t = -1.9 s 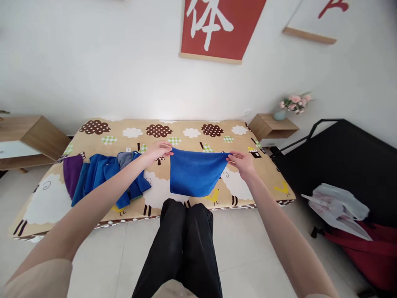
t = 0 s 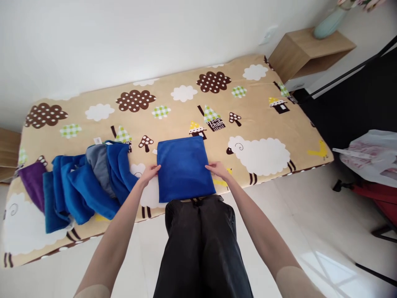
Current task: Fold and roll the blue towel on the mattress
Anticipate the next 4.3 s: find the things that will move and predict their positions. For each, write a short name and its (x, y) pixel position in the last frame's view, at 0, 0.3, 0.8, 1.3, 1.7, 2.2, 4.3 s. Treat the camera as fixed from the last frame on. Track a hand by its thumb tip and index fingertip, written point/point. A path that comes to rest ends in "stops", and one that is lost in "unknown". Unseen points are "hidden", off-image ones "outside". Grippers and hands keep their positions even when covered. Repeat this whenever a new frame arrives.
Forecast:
left hand: (163, 165)/(160, 168) (160, 144)/(160, 144) (158, 140)/(158, 140) (160, 139)/(158, 136) (175, 148)/(171, 140) (176, 181)/(175, 170) (164, 189)/(160, 186)
right hand: (204, 166)/(207, 166) (201, 140)/(201, 141) (202, 135)/(203, 136) (200, 131)/(202, 130) (192, 142)/(195, 133) (198, 170)/(197, 160) (208, 185)/(213, 184)

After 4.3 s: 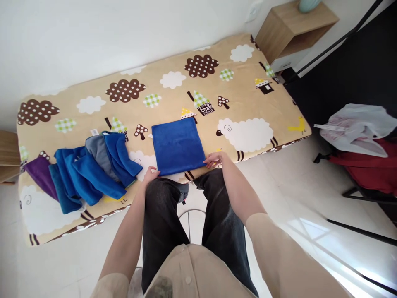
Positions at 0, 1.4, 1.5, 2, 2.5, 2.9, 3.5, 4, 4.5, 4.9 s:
right hand: (200, 165)/(205, 164) (203, 159)/(200, 157) (203, 158)/(200, 156) (202, 159)/(200, 158) (202, 159)/(203, 156) (202, 161)/(203, 157) stops

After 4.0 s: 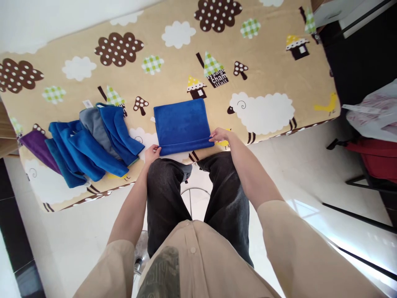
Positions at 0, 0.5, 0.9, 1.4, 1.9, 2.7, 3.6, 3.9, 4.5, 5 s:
left hand: (160, 148)/(160, 148) (160, 149)/(159, 149) (160, 149)/(159, 149) (166, 156)/(166, 149) (166, 155)/(166, 144) (159, 149)/(162, 144) (159, 146)/(160, 150) stops
right hand: (206, 144)/(209, 140) (207, 142)/(210, 139) (209, 141)/(211, 139) (206, 143)/(202, 138) (209, 150)/(206, 140) (208, 139)/(206, 140) (209, 133)/(211, 137) stops

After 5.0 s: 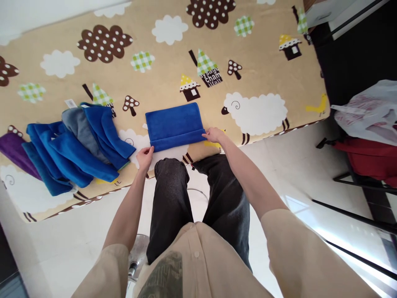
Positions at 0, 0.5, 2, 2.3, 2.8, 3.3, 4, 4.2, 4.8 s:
left hand: (153, 147)/(153, 149) (160, 153)/(159, 142) (151, 140)/(152, 142) (153, 145)/(153, 150) (154, 149)/(154, 154) (155, 148)/(153, 149) (160, 152)/(157, 141) (154, 153)/(157, 142) (152, 144)/(149, 142)
right hand: (202, 135)/(206, 137) (199, 141)/(195, 136) (201, 128)/(201, 127) (201, 130)/(203, 131) (201, 131)/(204, 132) (202, 132)/(205, 129) (202, 140)/(198, 130) (204, 135)/(198, 129) (201, 126)/(202, 130)

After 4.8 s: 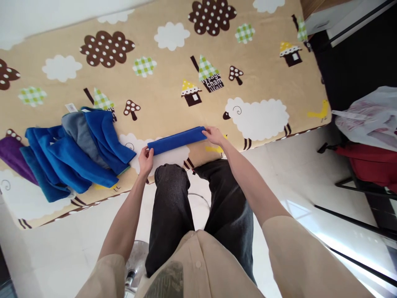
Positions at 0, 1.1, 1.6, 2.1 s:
blue towel: (177, 140) (178, 143) (179, 145) (166, 144)
left hand: (152, 149)/(150, 146) (154, 152)/(151, 151) (154, 153)/(153, 153) (143, 143)/(143, 139)
right hand: (202, 131)/(203, 135) (201, 137)/(201, 136) (203, 143)/(201, 141) (192, 149)/(192, 145)

